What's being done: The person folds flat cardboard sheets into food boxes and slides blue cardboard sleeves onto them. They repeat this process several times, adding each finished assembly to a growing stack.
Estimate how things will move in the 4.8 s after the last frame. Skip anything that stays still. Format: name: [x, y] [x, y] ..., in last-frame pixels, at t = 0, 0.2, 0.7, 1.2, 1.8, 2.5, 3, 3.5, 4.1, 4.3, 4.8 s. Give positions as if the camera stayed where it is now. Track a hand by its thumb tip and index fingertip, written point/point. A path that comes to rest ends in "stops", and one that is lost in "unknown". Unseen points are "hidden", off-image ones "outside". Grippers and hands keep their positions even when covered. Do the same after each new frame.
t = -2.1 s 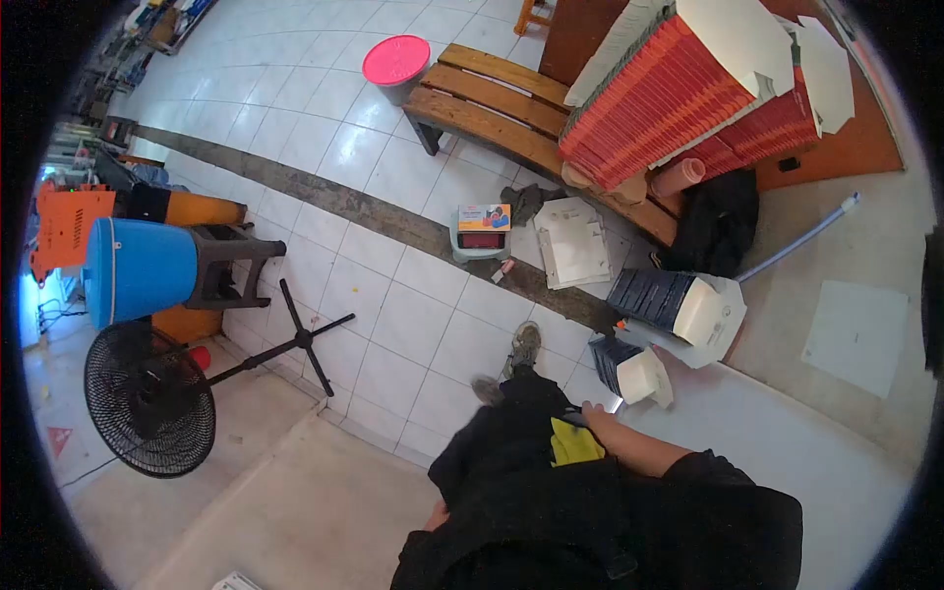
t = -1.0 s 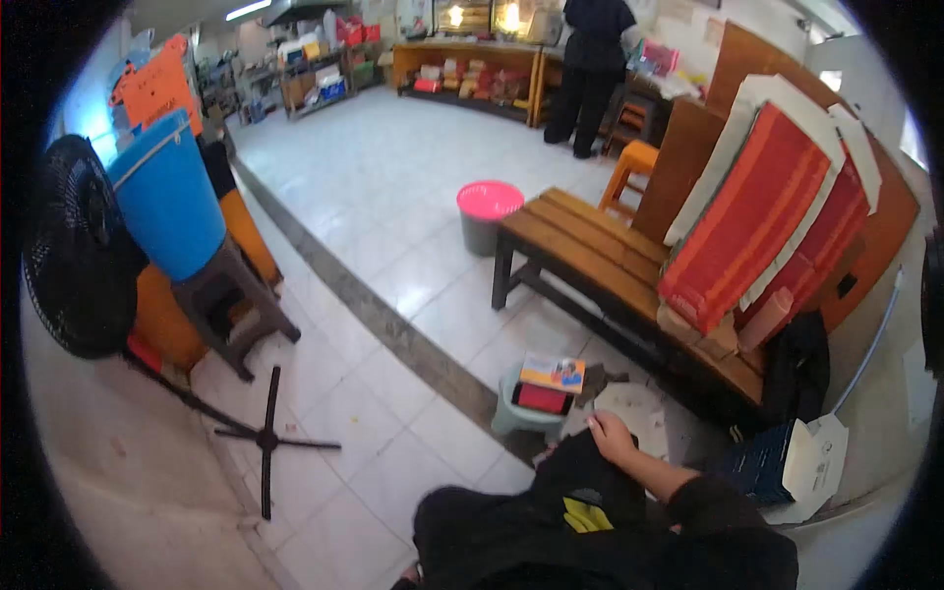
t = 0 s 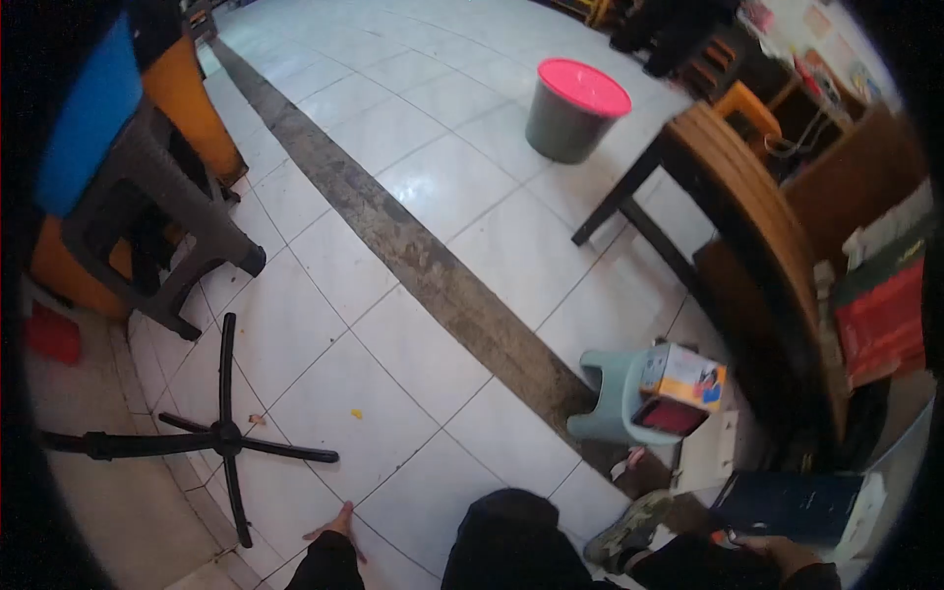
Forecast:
navy and white cardboard food box: [708, 450] [708, 450] [708, 450] [720, 450] [717, 437] [785, 500] outside outside outside outside outside
left hand: [349, 512]/[307, 537] [321, 497]/[285, 509] [420, 483]/[409, 464] [726, 485]/[730, 462] [713, 476]/[708, 470] [754, 533]/[768, 532] outside outside outside outside outside
right hand: [738, 532]/[736, 547] [684, 575]/[685, 582] outside/[664, 589] outside/[667, 584] [665, 589]/[666, 577] [696, 587]/[705, 574] outside outside outside outside outside

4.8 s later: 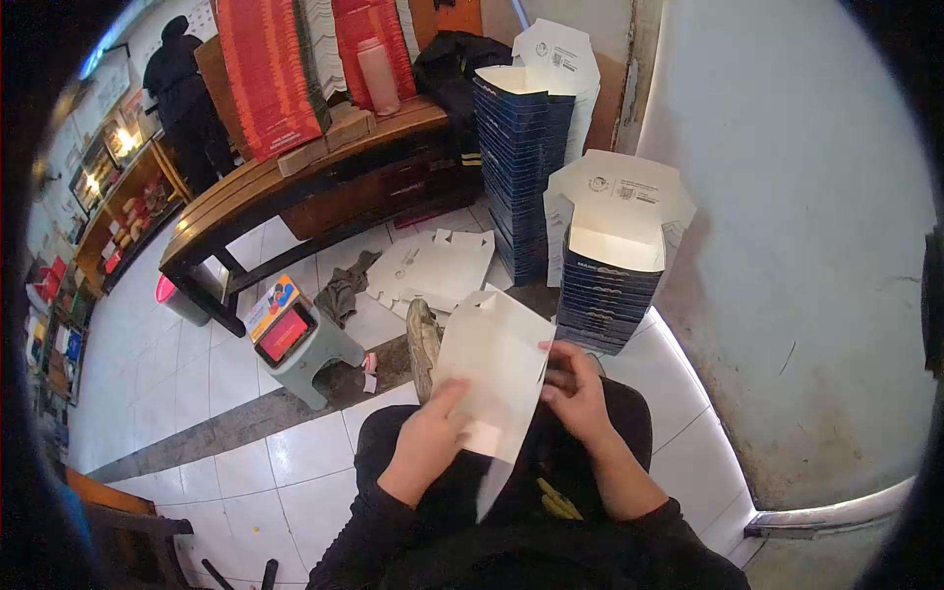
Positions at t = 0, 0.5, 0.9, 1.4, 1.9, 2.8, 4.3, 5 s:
navy and white cardboard food box: [490, 381] [479, 418] [484, 407] [479, 413] [502, 399] [638, 241] [522, 356] [608, 237]
left hand: [468, 438]/[464, 426] [470, 386]/[478, 376] [502, 408]/[510, 413] [485, 446]/[489, 406] [501, 439]/[510, 406] [535, 231]/[558, 218] [462, 374]/[449, 341] [501, 250]/[503, 224]
right hand: [539, 384]/[547, 346] [528, 422]/[545, 368] [527, 417]/[530, 387] [518, 423]/[521, 409] [534, 423]/[522, 405] [660, 340]/[667, 327] [604, 354]/[593, 333] [651, 337]/[661, 329]

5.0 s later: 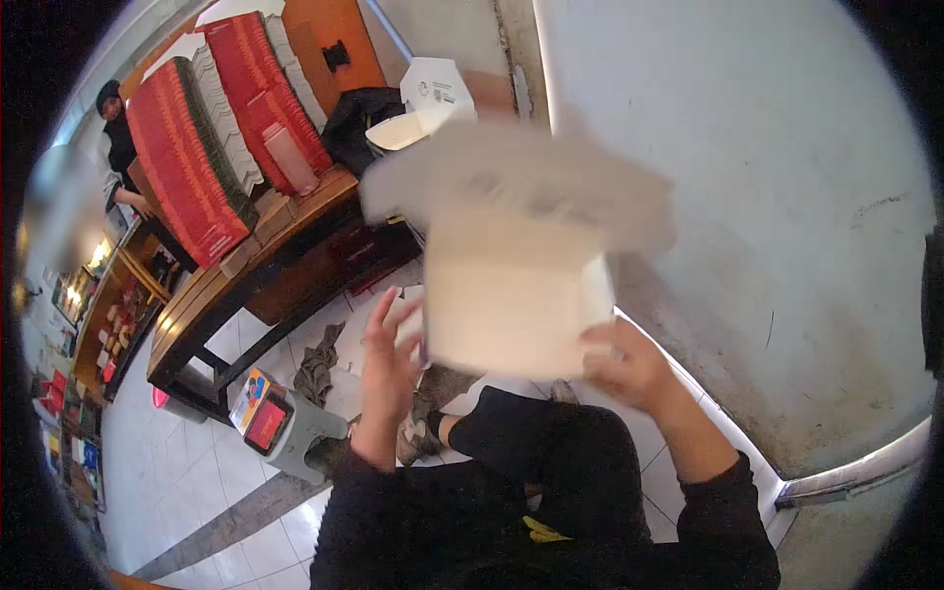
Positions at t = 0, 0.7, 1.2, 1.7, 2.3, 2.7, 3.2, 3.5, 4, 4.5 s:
navy and white cardboard food box: [516, 273] [567, 243] [554, 252] [551, 252] [564, 280] [541, 281] [562, 278] stops
navy and white cardboard food box: [358, 336] [358, 336] [358, 336] [358, 336] [358, 336] [358, 336] [389, 320] [374, 313] [354, 380] [317, 473]
navy and white cardboard food box: hidden hidden hidden hidden hidden hidden hidden hidden [405, 370] [373, 385]
short stack of nested navy food boxes: [546, 315] [546, 315] [562, 320] [557, 322] [569, 342] [559, 342] [559, 326] stops
left hand: [395, 326]/[404, 293] [501, 314]/[497, 297] [496, 273]/[492, 257] [488, 258]/[490, 261] [518, 274]/[512, 275] [483, 293]/[483, 296] [421, 354]/[414, 349] [390, 336]/[386, 336] [389, 424]/[393, 412] [435, 521]/[419, 469]
right hand: [584, 368]/[591, 359] [623, 264]/[608, 253] [610, 256]/[594, 240] [597, 264]/[590, 249] [628, 292]/[607, 284] [619, 305]/[616, 281] [522, 414]/[516, 406] [523, 418]/[520, 413] [520, 417]/[519, 411] [478, 424]/[465, 398]

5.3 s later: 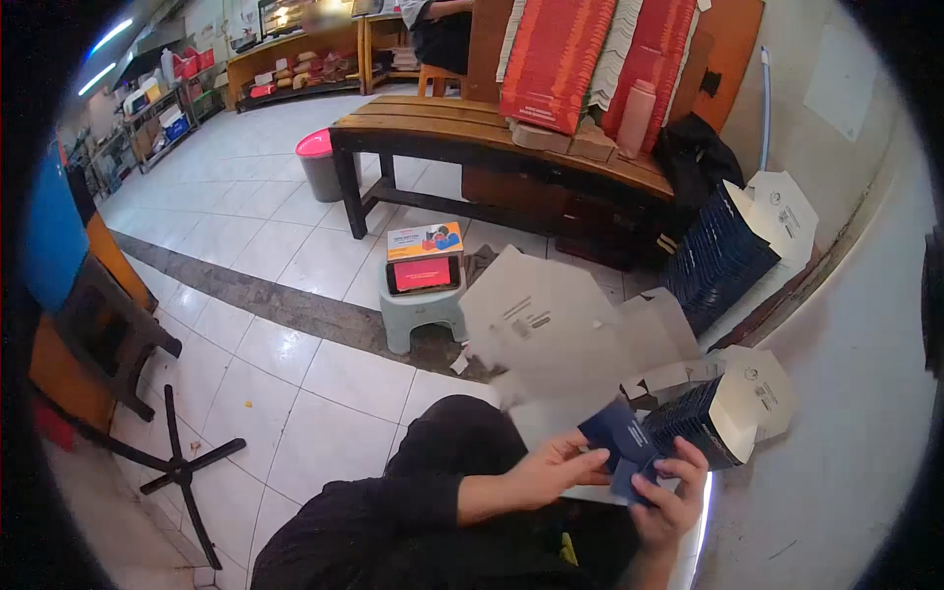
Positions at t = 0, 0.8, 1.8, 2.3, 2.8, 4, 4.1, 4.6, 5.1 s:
navy and white cardboard food box: [583, 391] [605, 451] [566, 463] [557, 435] [548, 462] [784, 415] [796, 408] [788, 419] [774, 422]
navy and white cardboard food box: [649, 339] [632, 351] stops
left hand: [596, 461]/[613, 450] [580, 483]/[588, 461] [581, 426]/[589, 423] [593, 458]/[608, 439] [546, 489]/[563, 455] [692, 422]/[708, 417] [692, 416]/[711, 405] [695, 402]/[704, 399] [699, 379]/[716, 365]
right hand: [617, 495]/[632, 480] [608, 464]/[617, 448] [600, 495]/[618, 467] [596, 478]/[613, 459] [577, 482]/[590, 470] [746, 454]/[753, 457] [747, 449]/[752, 454] [758, 448]/[763, 435] [752, 447]/[756, 429]

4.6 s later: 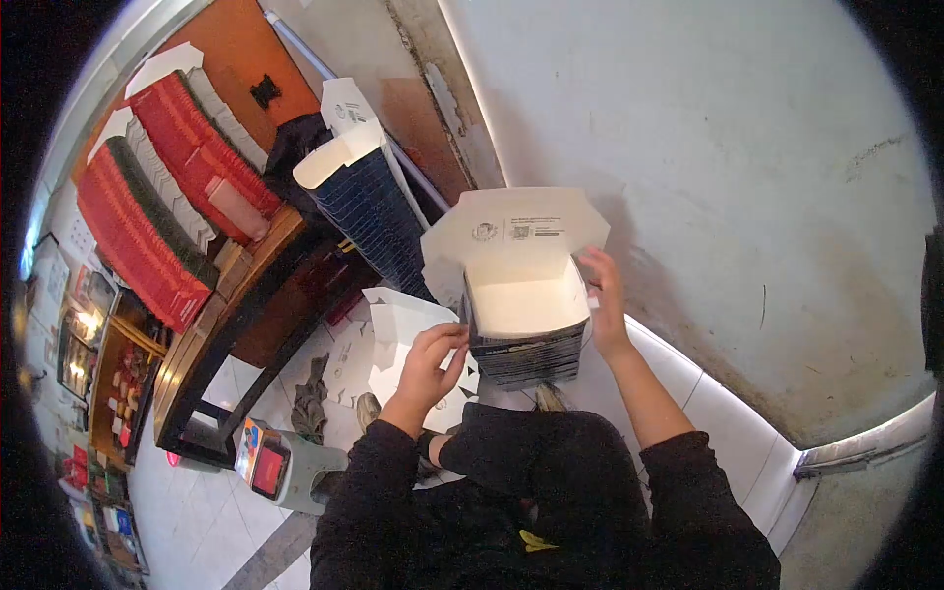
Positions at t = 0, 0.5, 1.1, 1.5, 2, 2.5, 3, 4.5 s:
navy and white cardboard food box: [524, 277] [531, 288] [509, 279] [508, 283] [495, 288] stops
navy and white cardboard food box: [406, 336] [406, 336] [406, 336] [406, 336] [426, 365] [425, 367] [422, 361] [269, 530]
left hand: [464, 349]/[464, 340] [464, 312]/[461, 284] [439, 294]/[443, 295] [431, 306]/[425, 298] [457, 401]/[435, 377] [439, 424]/[428, 417] [441, 410]/[443, 410] [322, 530]/[303, 507]
right hand: [579, 300]/[577, 275] [580, 297]/[567, 276] [549, 302]/[540, 280] [581, 333]/[575, 306] [483, 439]/[476, 426] [470, 467]/[463, 458] [476, 464]/[472, 459] [358, 543]/[330, 539]

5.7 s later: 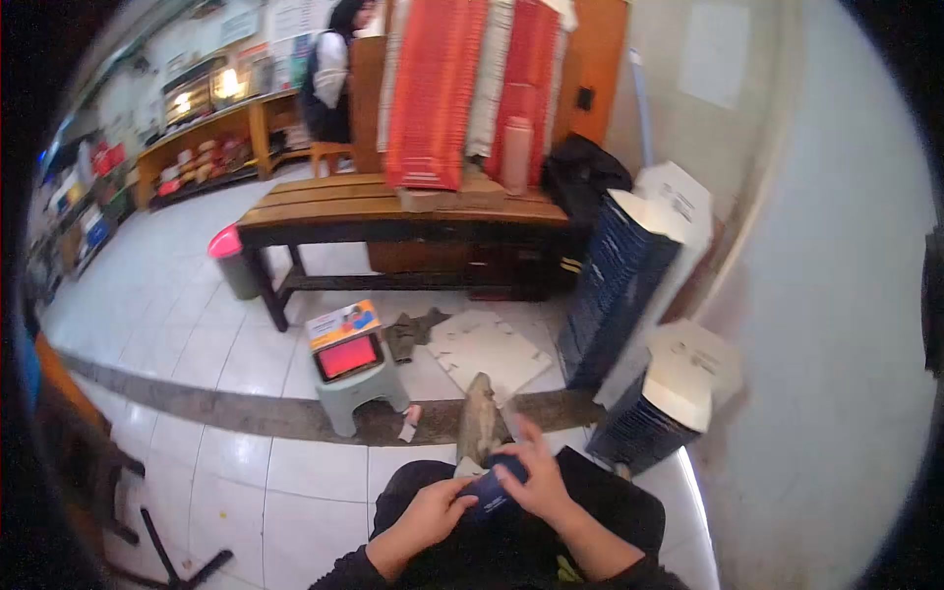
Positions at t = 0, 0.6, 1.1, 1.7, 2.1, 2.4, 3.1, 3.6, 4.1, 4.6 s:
navy and white cardboard food box: [491, 475] [525, 465] [491, 452] [483, 456] [487, 463] [478, 452] [494, 487] [471, 491] [306, 339] [306, 152]
left hand: [475, 500]/[477, 480] [485, 511]/[489, 493] [472, 462]/[477, 429] [507, 471]/[517, 461] [519, 487]/[527, 468] [517, 494]/[520, 487] [495, 535]/[497, 498] [432, 540]/[435, 523] [286, 536]/[264, 513] [265, 548]/[251, 532]
right hand: [499, 474]/[499, 453] [572, 445]/[583, 421] [516, 507]/[508, 485] [535, 499]/[544, 464] [531, 500]/[543, 478] [539, 488]/[545, 459] [504, 533]/[497, 512] [534, 514]/[530, 497] [365, 372]/[365, 348] [302, 153]/[307, 148]

